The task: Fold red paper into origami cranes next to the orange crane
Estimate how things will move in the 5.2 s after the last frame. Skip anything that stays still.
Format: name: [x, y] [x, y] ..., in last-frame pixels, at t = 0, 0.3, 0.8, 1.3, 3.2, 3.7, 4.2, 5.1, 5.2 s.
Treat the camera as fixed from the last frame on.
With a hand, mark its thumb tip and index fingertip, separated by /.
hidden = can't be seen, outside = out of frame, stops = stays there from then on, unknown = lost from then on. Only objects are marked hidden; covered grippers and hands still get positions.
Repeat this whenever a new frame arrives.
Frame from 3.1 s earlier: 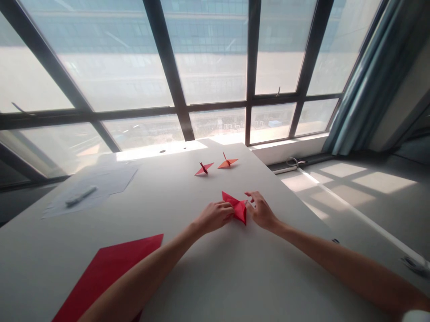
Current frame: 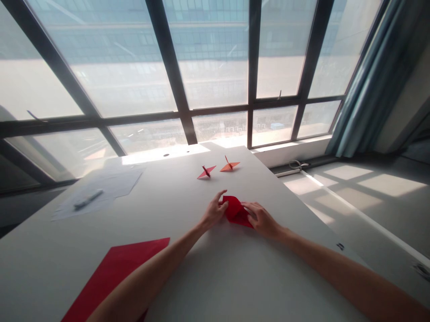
partly folded red origami paper: [236, 211] [240, 216] [240, 214] [237, 208] [242, 204] [242, 204] [239, 204] stops
left hand: [229, 202]/[227, 190] [231, 210]/[237, 203] [233, 220]/[231, 208] [233, 213]/[231, 212] [239, 223]/[246, 220] [239, 223]/[247, 218] [235, 212]/[235, 198] [237, 214]/[237, 212] [236, 213]/[237, 213]
right hand: [250, 216]/[238, 204] [253, 211]/[241, 203] [252, 207]/[247, 203] [243, 219]/[238, 215] [246, 212]/[245, 209] [248, 209]/[247, 209] [242, 217]/[237, 213] [245, 207]/[243, 209] [245, 207]/[243, 209]

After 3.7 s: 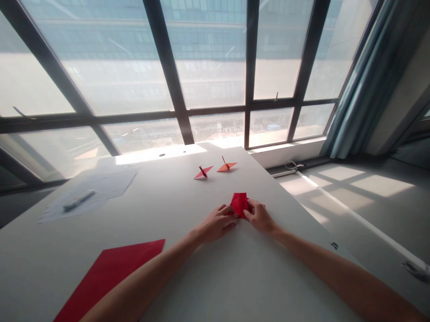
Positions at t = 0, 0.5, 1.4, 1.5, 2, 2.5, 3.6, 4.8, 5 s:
left hand: [236, 224]/[244, 218] [232, 213]/[232, 198] [234, 215]/[234, 213] [233, 213]/[234, 213] [233, 211]/[232, 216] [223, 199]/[231, 200] [237, 223]/[244, 215] [233, 220]/[242, 216] [232, 220]/[242, 215]
right hand: [245, 210]/[244, 210] [239, 217]/[233, 214] [242, 207]/[240, 209] [241, 208]/[240, 210] [242, 207]/[240, 208] [246, 210]/[243, 210] [244, 211]/[240, 213] [242, 211]/[238, 212] [242, 210]/[238, 210]

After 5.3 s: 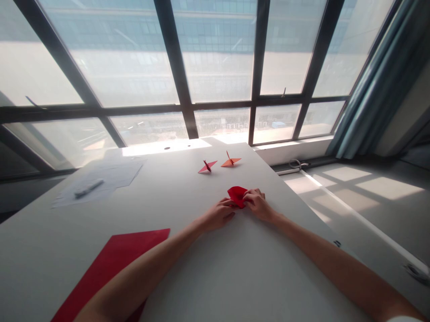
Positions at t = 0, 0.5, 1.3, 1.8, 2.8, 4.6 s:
left hand: [235, 214]/[245, 210] [228, 199]/[230, 193] [229, 203]/[228, 208] [230, 203]/[229, 208] [240, 217]/[245, 207] unknown
right hand: [245, 202]/[242, 203] [242, 204]/[241, 205] [246, 199]/[247, 195] [242, 213]/[236, 209] [244, 214]/[238, 212] [252, 204]/[251, 201]

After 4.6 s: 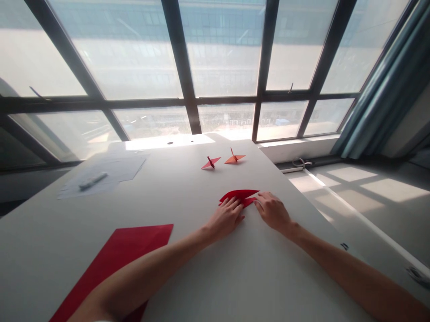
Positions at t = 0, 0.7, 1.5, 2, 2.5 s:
partly folded red origami paper: [240, 198] [240, 199] [241, 210] [237, 216] [230, 220]
right hand: [256, 202]/[255, 199] [247, 217]/[248, 216] [248, 200]/[242, 196] [240, 194]/[236, 196] [236, 198]/[233, 197]

